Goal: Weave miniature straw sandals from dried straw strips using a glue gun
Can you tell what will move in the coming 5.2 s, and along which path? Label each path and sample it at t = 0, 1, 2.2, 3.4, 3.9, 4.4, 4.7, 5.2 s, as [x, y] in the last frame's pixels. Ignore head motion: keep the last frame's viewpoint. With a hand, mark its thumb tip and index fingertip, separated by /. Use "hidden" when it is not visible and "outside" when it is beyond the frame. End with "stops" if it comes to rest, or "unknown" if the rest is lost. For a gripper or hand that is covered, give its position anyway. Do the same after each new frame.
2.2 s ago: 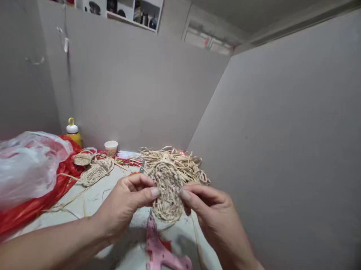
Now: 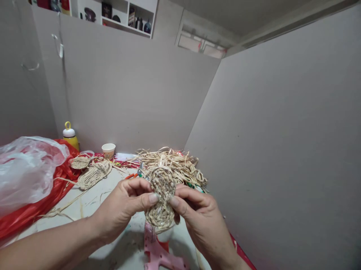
woven straw sole with loose braid: [161, 199] [158, 196] [159, 195] [159, 200] [164, 209] [163, 217] [159, 216] [153, 213]
left hand: [160, 197]/[155, 198] [160, 194]/[151, 198] [153, 198]/[152, 196] [157, 193]/[157, 191] [157, 186]/[156, 187] [157, 187]/[153, 189] [157, 187]/[152, 190] [154, 185]/[150, 187]
right hand: [169, 198]/[172, 213] [164, 195]/[171, 215] [177, 182]/[178, 161] [171, 188]/[171, 179] [168, 190]/[167, 187] [167, 192]/[166, 191] [165, 194]/[165, 195] [161, 196]/[164, 194]

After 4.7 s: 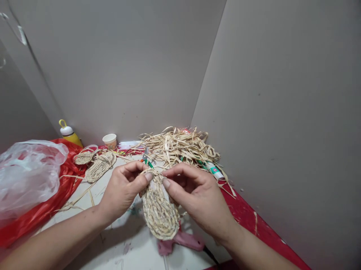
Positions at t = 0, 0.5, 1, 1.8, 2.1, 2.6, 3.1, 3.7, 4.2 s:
woven straw sole with loose braid: [159, 206] [152, 203] [146, 204] [149, 213] [149, 201] [156, 179] [144, 166] [135, 163] [141, 166]
pink glue gun: [174, 241] [174, 241] [174, 241] [174, 241] [174, 241] [174, 241] [174, 241] [177, 219] [181, 193]
left hand: [154, 174]/[150, 178] [151, 173]/[147, 175] [149, 174]/[144, 174] [148, 177]/[147, 158] [112, 151]/[121, 136] [159, 187]/[157, 180] [147, 172]/[145, 162] [139, 168]/[140, 161] [144, 175]/[144, 169]
right hand: [163, 182]/[163, 183] [158, 184]/[161, 182] [155, 183]/[160, 186] [154, 191]/[154, 191] [153, 184]/[156, 189] [163, 168]/[163, 172] [180, 221]/[173, 209] unknown

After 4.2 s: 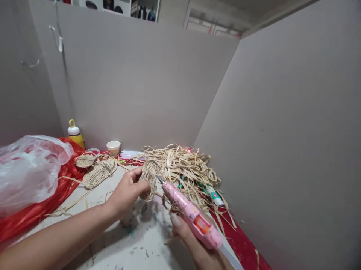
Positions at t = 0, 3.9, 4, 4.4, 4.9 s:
woven straw sole with loose braid: [148, 179] [154, 181] [154, 180] [143, 163] [138, 163]
pink glue gun: [192, 215] [196, 217] [194, 220] [171, 250] [154, 263]
left hand: [150, 188]/[152, 183] [160, 183]/[156, 185] [159, 182]/[154, 184] [147, 166]/[142, 168] [144, 166]/[147, 161]
right hand: [172, 214]/[168, 213] [178, 215]/[172, 211] [176, 216]/[176, 224] [170, 239]/[179, 258] unknown

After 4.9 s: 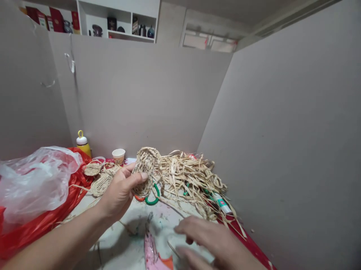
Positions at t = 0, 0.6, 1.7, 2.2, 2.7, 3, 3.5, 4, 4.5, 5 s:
woven straw sole with loose braid: [146, 172] [155, 191] [162, 198] [162, 196] [162, 197] [161, 195] [160, 196] [159, 198] [163, 203] [162, 202]
left hand: [151, 174]/[153, 169] [161, 193]/[166, 179] [169, 196]/[173, 190] [169, 196]/[172, 188] [170, 197]/[170, 190] [168, 195]/[167, 191] [167, 197]/[164, 191] [167, 200]/[167, 194] [171, 203]/[175, 196] [170, 201]/[173, 194]

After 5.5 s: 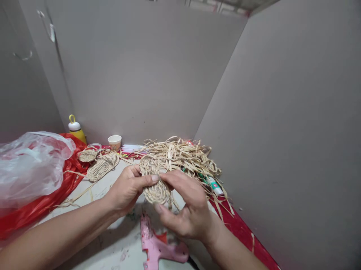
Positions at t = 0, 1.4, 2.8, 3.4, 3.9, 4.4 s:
woven straw sole with loose braid: [155, 179] [166, 190] [160, 177] [167, 193] [156, 203] [156, 203]
left hand: [162, 177]/[158, 178] [118, 134]/[107, 120] [146, 163]/[148, 152] [134, 144]/[131, 148] [148, 150]/[158, 174] [149, 154]/[177, 183]
right hand: [159, 202]/[157, 179] [192, 204]/[167, 181] [166, 173]/[168, 178] [167, 186]/[175, 188] [173, 166]/[176, 171] [168, 176]/[158, 179]

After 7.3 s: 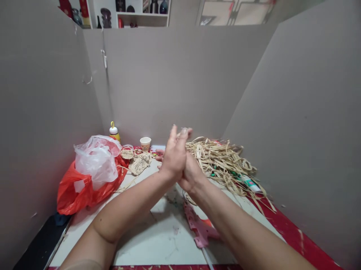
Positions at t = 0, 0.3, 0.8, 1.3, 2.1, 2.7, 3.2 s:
miniature straw sandal with straps: [140, 164] [141, 163] [142, 161] [180, 162] [197, 189] [195, 190] [147, 160]
right hand: [176, 139]/[161, 139] [166, 162]/[156, 153] [203, 198]/[213, 210] [206, 186]/[198, 181] [213, 205]/[200, 202] [206, 207]/[195, 203] [238, 169]/[242, 184]

